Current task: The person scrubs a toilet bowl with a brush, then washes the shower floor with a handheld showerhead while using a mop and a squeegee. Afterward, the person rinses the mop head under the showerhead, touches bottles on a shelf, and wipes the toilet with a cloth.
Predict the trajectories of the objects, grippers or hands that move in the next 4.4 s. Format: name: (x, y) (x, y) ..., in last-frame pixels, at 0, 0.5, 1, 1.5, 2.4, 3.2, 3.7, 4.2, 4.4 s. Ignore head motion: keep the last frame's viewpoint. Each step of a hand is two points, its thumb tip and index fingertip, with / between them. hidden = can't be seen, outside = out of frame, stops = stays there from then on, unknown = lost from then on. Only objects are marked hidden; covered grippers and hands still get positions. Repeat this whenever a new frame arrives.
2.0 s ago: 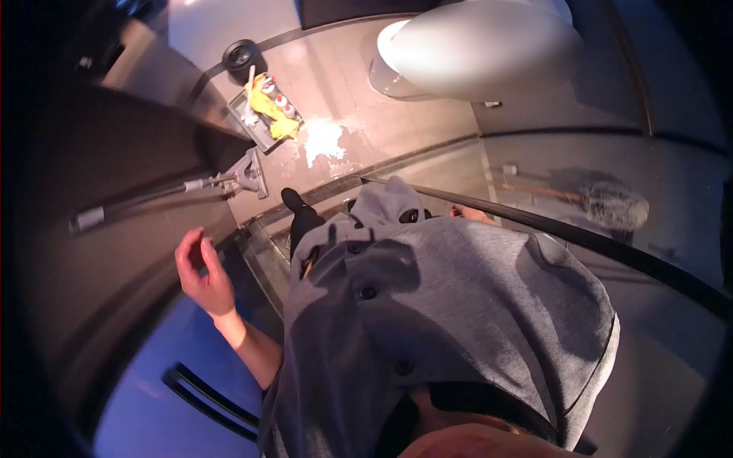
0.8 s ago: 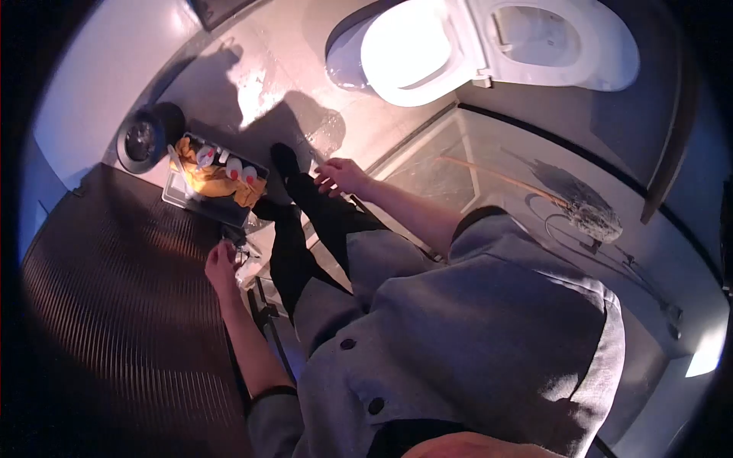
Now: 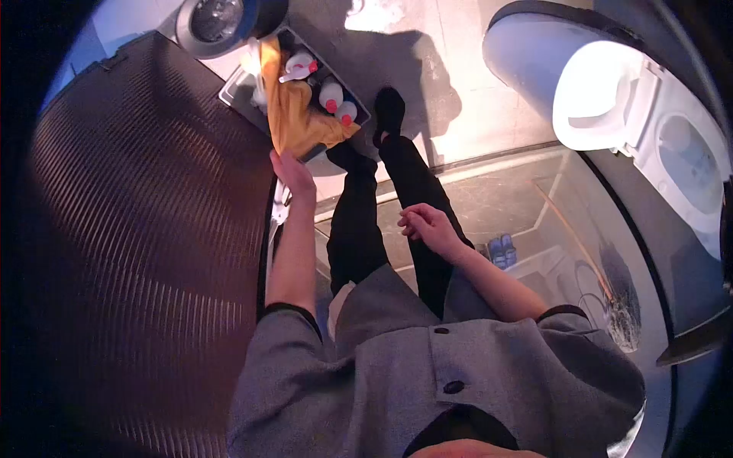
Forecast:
yellow cleaning cloth: (294, 114) (480, 355) (661, 283) (720, 189) (648, 105) (635, 65) (609, 145) (652, 209) (649, 194)
left hand: (283, 149)/(290, 148) (470, 396)/(485, 350) (665, 277)/(683, 258) (621, 146)/(615, 129) (520, 146)/(515, 139) (502, 158)/(498, 154) (509, 147)/(506, 143) (631, 145)/(613, 116) (685, 174)/(663, 124)
right hand: (410, 216)/(404, 215) (503, 243)/(457, 261) (656, 264)/(648, 244) unknown

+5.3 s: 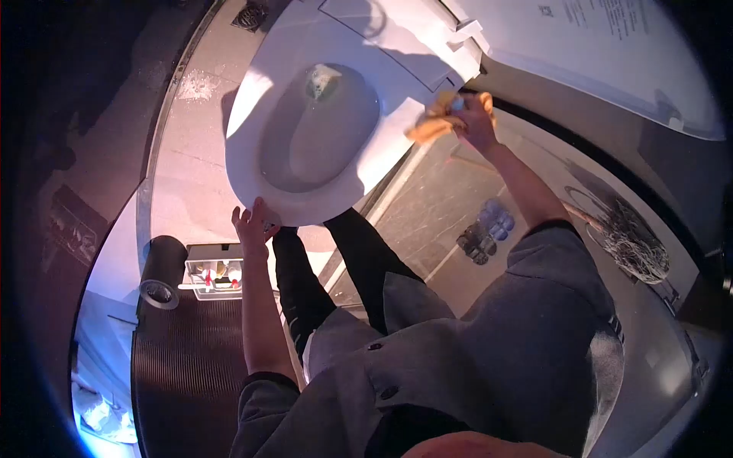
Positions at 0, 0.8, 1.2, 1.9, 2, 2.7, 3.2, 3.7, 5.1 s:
yellow cleaning cloth: (447, 117) (384, 142) (369, 167) outside outside outside (278, 14) (197, 147) (454, 94)
left hand: (259, 201)/(238, 207) (230, 268)/(219, 261) (258, 171)/(214, 165) (265, 179)/(214, 170) (266, 182)/(215, 171) (256, 179)/(213, 165) (251, 181)/(210, 167) (258, 176)/(205, 167) (250, 178)/(210, 167)
right hand: (454, 117)/(450, 108) (367, 161)/(355, 153) (358, 175)/(351, 163) outside (437, 4)/outside outside (261, 48)/(258, 47) (205, 130)/(199, 127) (477, 87)/(468, 84)

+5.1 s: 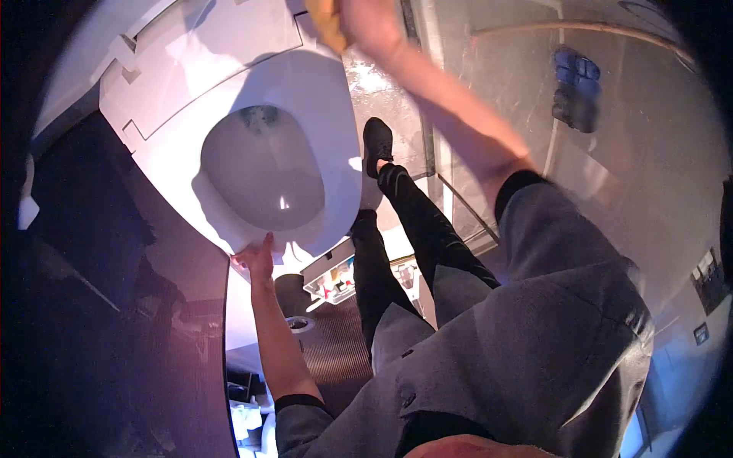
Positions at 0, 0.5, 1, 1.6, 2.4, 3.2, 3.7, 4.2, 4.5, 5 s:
yellow cleaning cloth: (326, 23) (325, 261) (99, 256) (244, 256) hidden (95, 294) (246, 315) (354, 280) (346, 288) (360, 339)
white toilet seat: (263, 168) (270, 163) (102, 207) (141, 56) stops
left hand: (271, 233)/(241, 245) (244, 262)/(239, 254) (330, 327)/(332, 321) (272, 406)/(270, 399) (213, 398)/(214, 391) (214, 395)/(215, 388) (257, 402)/(255, 394) (369, 355)/(368, 348) (409, 345)/(407, 339) (414, 338)/(412, 330)
right hand: outside (328, 236)/(313, 242) (77, 300)/(79, 253) (218, 246)/(219, 231) (93, 172)/(90, 161) (112, 303)/(103, 291) (251, 325)/(250, 318) (348, 290)/(348, 274) (362, 297)/(349, 282) (366, 343)/(363, 337)

